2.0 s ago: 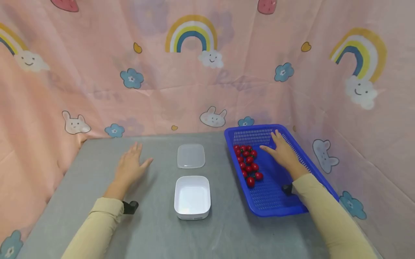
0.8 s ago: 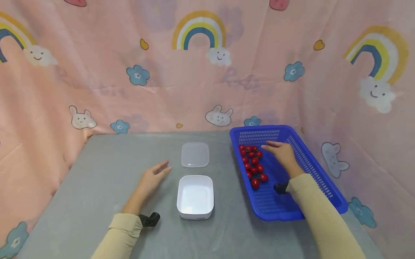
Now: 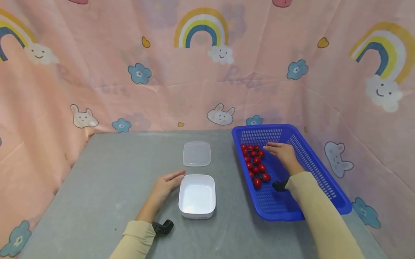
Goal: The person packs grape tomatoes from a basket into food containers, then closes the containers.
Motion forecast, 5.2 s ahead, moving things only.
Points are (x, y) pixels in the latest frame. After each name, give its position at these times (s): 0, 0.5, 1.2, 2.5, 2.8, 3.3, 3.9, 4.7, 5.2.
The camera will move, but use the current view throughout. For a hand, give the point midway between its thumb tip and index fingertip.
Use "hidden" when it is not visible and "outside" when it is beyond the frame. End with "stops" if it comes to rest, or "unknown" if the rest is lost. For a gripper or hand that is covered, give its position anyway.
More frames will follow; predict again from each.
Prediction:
red grape tomato: (261, 154) (261, 154) (262, 153) (259, 136) (256, 135) (247, 135) (227, 145) (207, 160) (196, 174)
right hand: (272, 145) (271, 147) (267, 150) (266, 133) (263, 132) (254, 132) (235, 142) (214, 157) (201, 171)

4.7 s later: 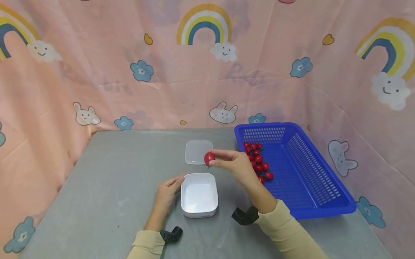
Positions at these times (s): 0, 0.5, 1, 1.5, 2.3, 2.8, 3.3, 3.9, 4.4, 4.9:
red grape tomato: (209, 158) (198, 172) (191, 183) (189, 187) stops
right hand: (217, 155) (204, 169) (196, 181) (192, 186) (193, 187) (192, 187) (193, 178) (206, 154) (235, 131) (253, 129)

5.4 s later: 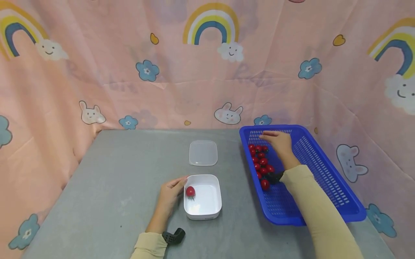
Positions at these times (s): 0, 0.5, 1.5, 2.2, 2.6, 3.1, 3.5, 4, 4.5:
red grape tomato: (265, 148) (265, 148) (265, 149) (266, 135) (260, 129) (254, 134) (245, 140) (241, 142) (232, 150)
right hand: (268, 134) (274, 139) (270, 146) (273, 132) (266, 125) (259, 131) (251, 136) (247, 139) (240, 147)

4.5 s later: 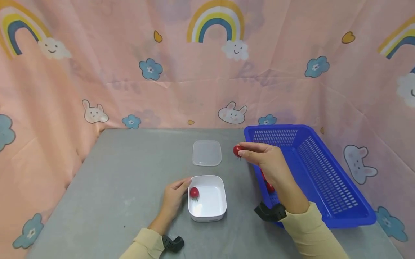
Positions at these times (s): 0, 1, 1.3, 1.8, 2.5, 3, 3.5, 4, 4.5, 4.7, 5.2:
red grape tomato: (237, 150) (210, 174) (205, 178) (196, 183) (197, 187) stops
right hand: (245, 147) (217, 170) (211, 174) (202, 180) (202, 184) (201, 183) (222, 156) (254, 135) (272, 132) (273, 135) (275, 143)

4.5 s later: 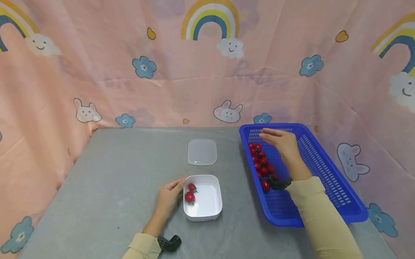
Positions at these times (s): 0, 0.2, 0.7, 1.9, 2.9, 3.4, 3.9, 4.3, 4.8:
red grape tomato: (261, 154) (261, 154) (261, 154) (261, 154) (262, 145) (252, 137) (240, 138) (228, 146) (213, 161)
right hand: (267, 131) (268, 134) (271, 142) (267, 151) (267, 142) (259, 135) (249, 136) (236, 144) (222, 158)

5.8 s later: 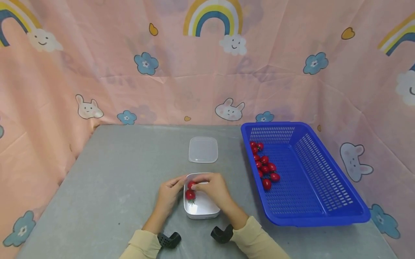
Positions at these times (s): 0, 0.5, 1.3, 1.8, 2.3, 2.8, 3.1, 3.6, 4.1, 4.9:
red grape tomato: (260, 146) (260, 146) (260, 146) (260, 146) (260, 146) (260, 146) (260, 146) (261, 146) (260, 147) (261, 136)
right hand: (198, 183) (196, 186) (213, 161) (246, 138) (263, 135) (269, 136) (269, 139) (268, 142) (265, 145) (267, 134)

